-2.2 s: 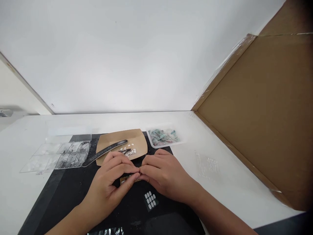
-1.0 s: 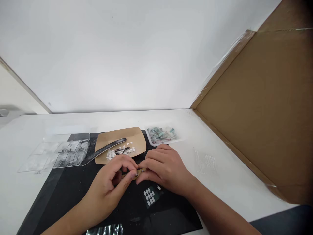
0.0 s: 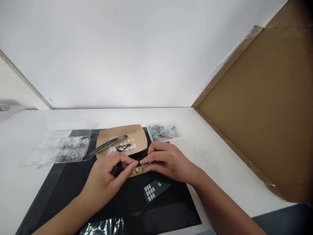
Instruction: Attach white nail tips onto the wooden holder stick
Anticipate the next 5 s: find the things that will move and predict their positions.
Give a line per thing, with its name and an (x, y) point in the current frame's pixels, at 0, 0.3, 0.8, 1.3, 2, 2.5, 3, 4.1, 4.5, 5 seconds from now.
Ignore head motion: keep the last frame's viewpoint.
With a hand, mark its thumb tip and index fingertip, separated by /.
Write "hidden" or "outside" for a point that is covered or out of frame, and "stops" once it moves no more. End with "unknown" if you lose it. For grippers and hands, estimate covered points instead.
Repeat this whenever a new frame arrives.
wooden holder stick: (135, 172) (135, 172) (135, 172) (137, 171) (137, 171) (138, 170) (140, 170) stops
left hand: (134, 164)/(133, 165) (135, 169)/(135, 171) (138, 175)/(137, 176) (139, 177)/(139, 176) (139, 175)/(144, 172) (140, 173)/(144, 172) (144, 171)/(147, 169) (144, 170)/(144, 172) (144, 168)/(146, 171) (143, 167)/(147, 168)
right hand: (145, 170)/(140, 164) (147, 170)/(143, 166) (146, 170)/(142, 167) (146, 169)/(143, 168) (145, 170)/(142, 169) (146, 171)/(142, 167) (150, 153)/(149, 151) (156, 154)/(156, 152) stops

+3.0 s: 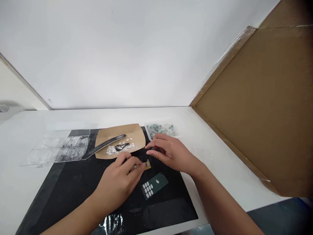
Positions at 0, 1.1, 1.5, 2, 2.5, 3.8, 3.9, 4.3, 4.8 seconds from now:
left hand: (142, 169)/(145, 167) (143, 168)/(142, 170) (142, 166)/(144, 168) (141, 165)/(145, 166) (142, 164)/(145, 164) (135, 167)/(137, 166) stops
right hand: (148, 152)/(147, 149) (154, 153)/(154, 150) (153, 151)/(152, 149) (154, 151)/(153, 149) (152, 152)/(153, 150) (157, 150)/(144, 131) (150, 160)/(140, 137) (140, 185)/(132, 149) (140, 171)/(129, 151)

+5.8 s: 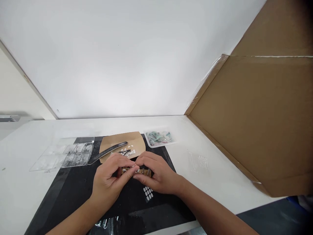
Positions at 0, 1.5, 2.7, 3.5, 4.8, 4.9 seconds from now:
left hand: (134, 166)/(134, 166) (132, 169)/(138, 167) (130, 166)/(140, 164) (133, 166)/(137, 165) (132, 171)/(134, 173) (131, 171)/(133, 173)
right hand: (134, 177)/(135, 171) (140, 172)/(140, 172) (139, 167)/(139, 168) (141, 166)/(140, 168) (139, 168)/(139, 170) (138, 168)/(139, 170)

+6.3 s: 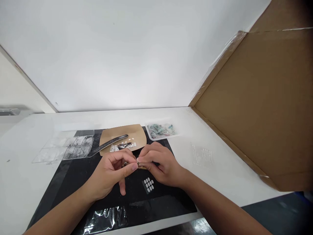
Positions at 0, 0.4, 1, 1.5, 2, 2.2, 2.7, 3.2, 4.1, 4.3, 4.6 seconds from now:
small metal nail stand with white tip: (137, 162) (137, 167) (135, 168) (137, 171) (137, 164) (139, 159) (137, 159) stops
left hand: (137, 165)/(138, 167) (137, 171)/(136, 169) (133, 170)/(135, 168) (133, 171)/(137, 172) (132, 165)/(138, 161) (134, 166)/(139, 157) (134, 162)/(138, 160) (133, 162)/(135, 162) (131, 159)/(135, 158) stops
right hand: (141, 162)/(140, 165) (145, 161)/(139, 167) (139, 169)/(137, 168) (139, 172)/(137, 172) (139, 165)/(139, 165) (141, 161)/(140, 161) (140, 161)/(140, 162) (138, 169)/(137, 165) (136, 163)/(138, 162) stops

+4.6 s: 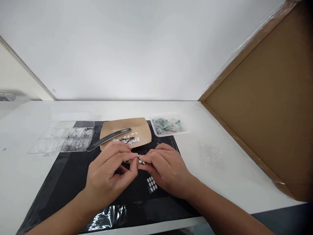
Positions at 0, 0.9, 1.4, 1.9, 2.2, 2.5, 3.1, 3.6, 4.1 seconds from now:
small metal nail stand with white tip: (141, 161) (140, 163) (139, 164) (142, 161) (143, 159) (144, 160) (138, 166) (142, 167) (143, 169)
left hand: (134, 159)/(138, 158) (134, 159)/(137, 162) (133, 161)/(136, 164) (135, 161)/(140, 161) (137, 160)/(142, 160) (137, 161)/(141, 159) (134, 167)/(139, 165) (134, 166)/(140, 165) (134, 169)/(142, 166)
right hand: (140, 164)/(143, 163) (140, 165)/(143, 165) (137, 170)/(139, 166) (142, 162)/(141, 167) (143, 161)/(142, 166) (143, 163)/(141, 163) (141, 169)/(140, 170) (141, 170)/(140, 170) (143, 171)/(144, 168)

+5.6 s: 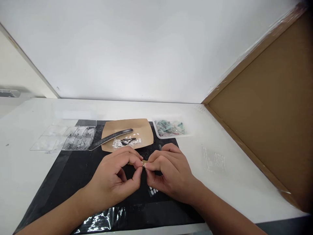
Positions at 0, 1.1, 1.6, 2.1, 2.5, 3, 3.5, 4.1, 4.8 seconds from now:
left hand: (139, 169)/(142, 170) (138, 169)/(141, 172) (140, 171)/(142, 173) (140, 173)/(142, 174) (139, 174)/(141, 175) (137, 176)/(139, 177) (137, 174)/(139, 176) (141, 171)/(143, 172) (144, 167)/(144, 170)
right hand: (149, 164)/(149, 169) (146, 170)/(147, 168) (147, 167)/(148, 170) (147, 167)/(149, 171) (149, 169)/(150, 175) (145, 172)/(147, 174) (143, 174)/(145, 174) (146, 171)/(146, 168) (147, 165)/(143, 164)

